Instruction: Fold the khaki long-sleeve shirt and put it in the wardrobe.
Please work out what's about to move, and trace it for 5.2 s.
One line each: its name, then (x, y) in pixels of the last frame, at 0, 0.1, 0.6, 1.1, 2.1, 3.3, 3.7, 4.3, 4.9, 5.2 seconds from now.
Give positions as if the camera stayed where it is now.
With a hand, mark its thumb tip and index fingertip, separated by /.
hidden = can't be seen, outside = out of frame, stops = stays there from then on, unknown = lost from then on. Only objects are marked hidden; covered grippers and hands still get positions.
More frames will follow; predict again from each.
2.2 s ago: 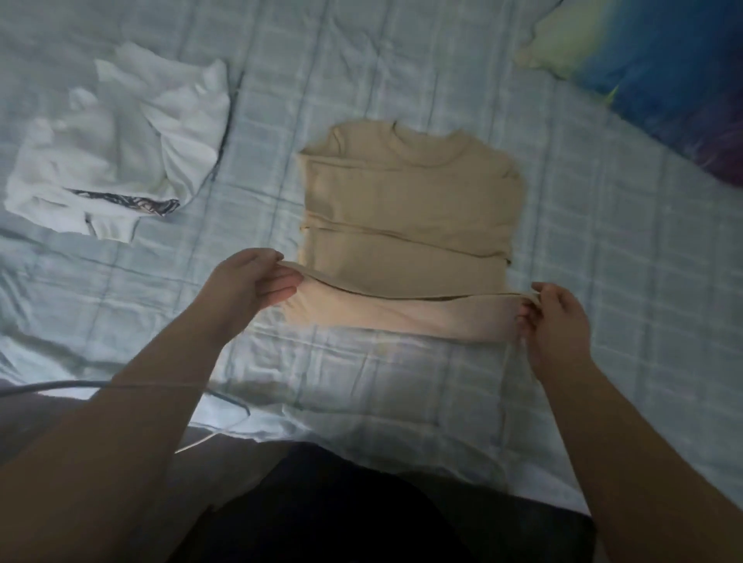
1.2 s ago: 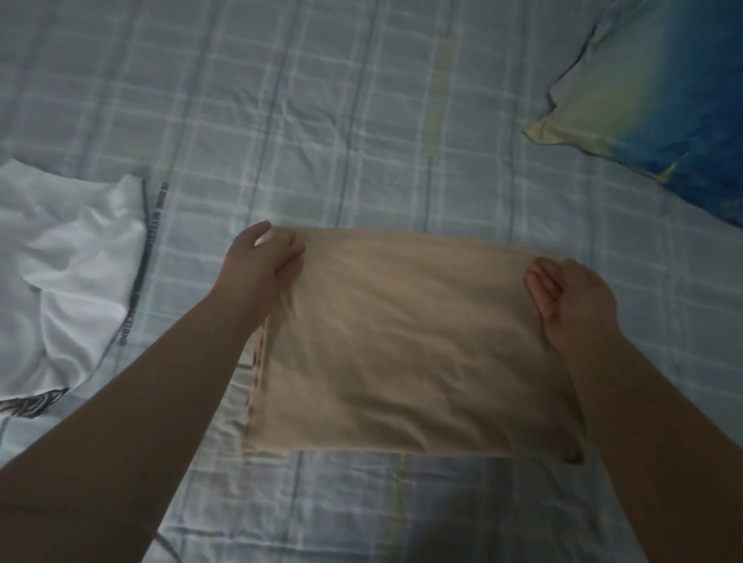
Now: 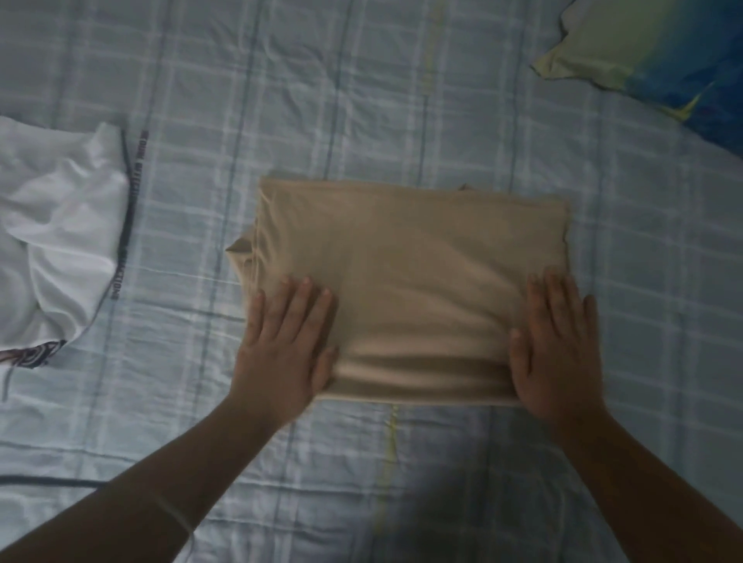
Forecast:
khaki long-sleeve shirt: (412, 294) (409, 295) (409, 304) (413, 299) (351, 302) (307, 288) (316, 290) (307, 350) (306, 389) (304, 362)
left hand: (330, 339)/(322, 290) (348, 364)/(342, 314) (353, 363)/(346, 316) (591, 249)/(552, 229) (382, 176)/(378, 167) (283, 371)/(290, 325) (294, 403)/(288, 328) (236, 443)/(264, 385) (232, 479)/(264, 442) (220, 323)/(241, 333)
right hand: (517, 326)/(535, 278) (505, 352)/(518, 305) (516, 364)/(521, 322) (552, 366)/(563, 368) (359, 390)/(364, 364) (324, 370)/(334, 323) (328, 406)/(339, 330) (366, 446)/(360, 385) (378, 485)/(380, 462) (388, 346)/(386, 362)

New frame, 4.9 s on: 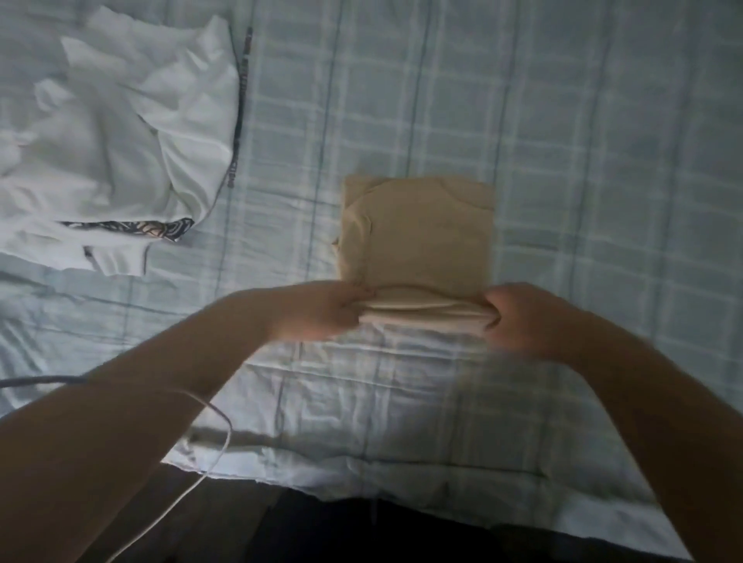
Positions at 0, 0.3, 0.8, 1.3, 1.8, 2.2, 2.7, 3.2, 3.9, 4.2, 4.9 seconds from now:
khaki long-sleeve shirt: (416, 253) (418, 226) (415, 225) (418, 217) (416, 222) (420, 226) (452, 217) hidden hidden hidden hidden
left hand: (359, 320)/(374, 303) (353, 183)/(360, 203) (352, 205)/(333, 197) (404, 215)/(385, 172) (380, 210)/(369, 173) (354, 198)/(330, 228) (370, 162)/(361, 199) unknown
right hand: (484, 328)/(478, 318) (490, 215)/(491, 226) (478, 186)/(496, 196) (436, 216)/(448, 172) (454, 207)/(465, 162) (480, 194)/(487, 224) (549, 171)/(515, 191) unknown

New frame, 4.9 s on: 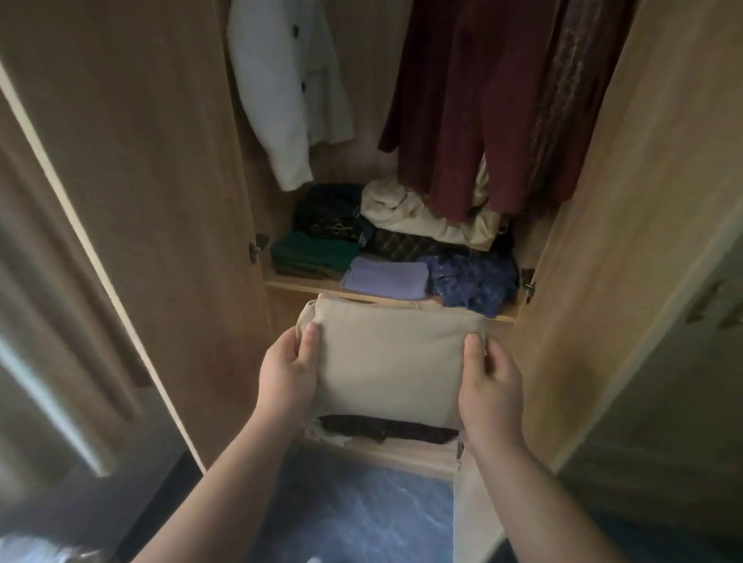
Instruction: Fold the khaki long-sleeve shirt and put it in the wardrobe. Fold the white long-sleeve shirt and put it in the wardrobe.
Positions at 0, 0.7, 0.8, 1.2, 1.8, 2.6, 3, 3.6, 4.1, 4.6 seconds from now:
khaki long-sleeve shirt: (391, 361) (379, 252) (381, 249) (384, 274) (381, 270) (381, 270) hidden hidden hidden hidden
left hand: (310, 322)/(319, 348) (345, 237)/(345, 251) (350, 235)/(349, 250) (357, 255)/(349, 266) (376, 271)/(375, 268) (455, 350)/(471, 328) outside unknown
right hand: (474, 334)/(460, 343) (418, 241)/(415, 248) (418, 237)/(414, 246) (417, 267)/(422, 281) (388, 270)/(397, 267) (474, 359)/(499, 346) outside unknown

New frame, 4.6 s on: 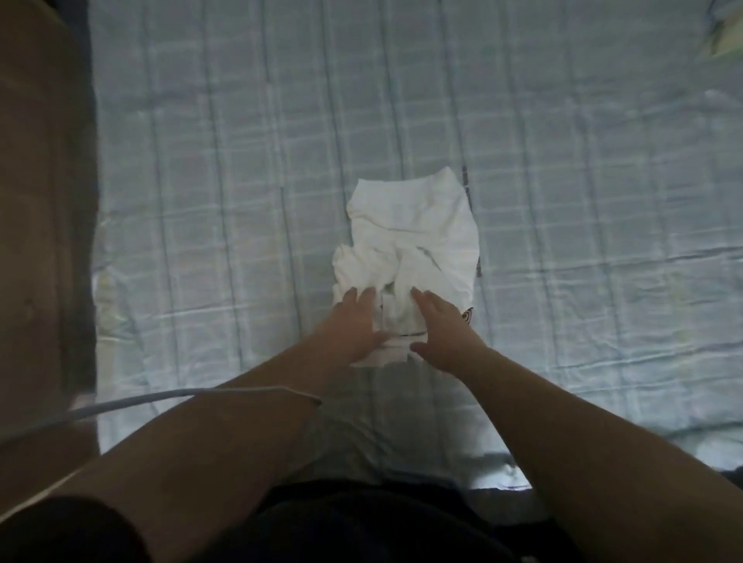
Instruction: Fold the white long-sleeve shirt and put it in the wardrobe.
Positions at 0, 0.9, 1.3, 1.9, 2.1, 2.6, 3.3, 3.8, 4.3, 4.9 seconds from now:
white long-sleeve shirt with mandala print: (406, 261) (398, 294) (425, 369) outside hidden hidden outside outside outside hidden
left hand: (387, 335)/(370, 293) (393, 322)/(400, 278) (438, 436)/(438, 444) unknown
right hand: (411, 345)/(416, 289) (439, 312)/(444, 320) (606, 521)/outside unknown

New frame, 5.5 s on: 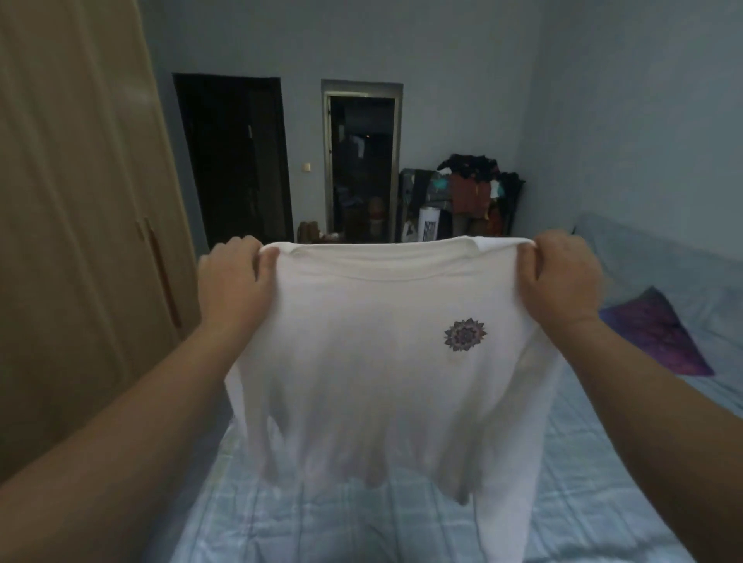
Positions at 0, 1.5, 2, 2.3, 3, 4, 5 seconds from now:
white long-sleeve shirt with mandala print: (392, 371) (398, 458) (400, 471) (403, 481) stops
left hand: (267, 245)/(263, 266) (353, 367)/(347, 370) (354, 387)/(350, 382) (369, 393)/(361, 384) (377, 409)/(371, 399) (379, 513)/(373, 494) outside/(375, 526)
right hand: (531, 242)/(538, 259) (425, 363)/(435, 367) (425, 380)/(426, 377) (412, 386)/(413, 379) (415, 402)/(416, 391) (460, 500)/(463, 479) (523, 556)/(491, 518)

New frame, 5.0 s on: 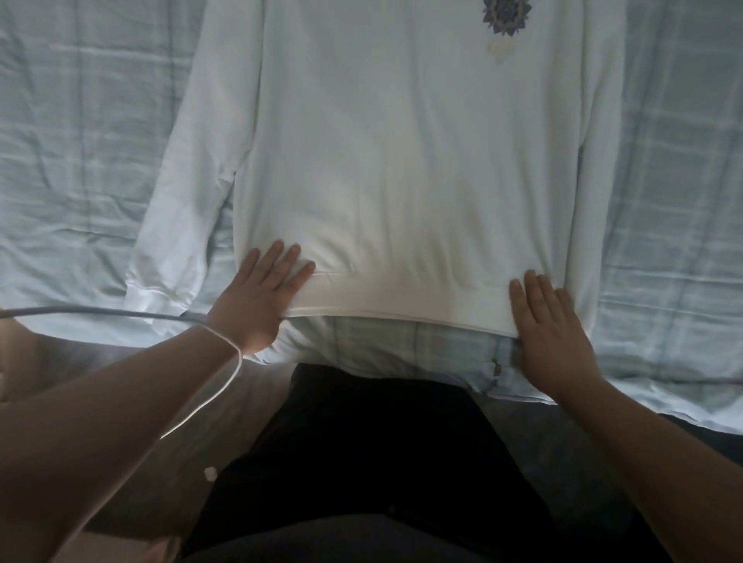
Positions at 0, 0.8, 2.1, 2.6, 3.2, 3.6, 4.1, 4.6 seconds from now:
white long-sleeve shirt with mandala print: (406, 139) (406, 139) (287, 65) (278, 46) (383, 129) (399, 110) (406, 97) (416, 103)
left hand: (266, 308)/(308, 259) (161, 269)/(134, 231) outside outside outside outside (519, 14)/outside (520, 34)/outside
right hand: (536, 351)/(522, 286) (234, 243)/(209, 197) (38, 186)/(28, 135) outside outside outside outside (561, 54)/outside

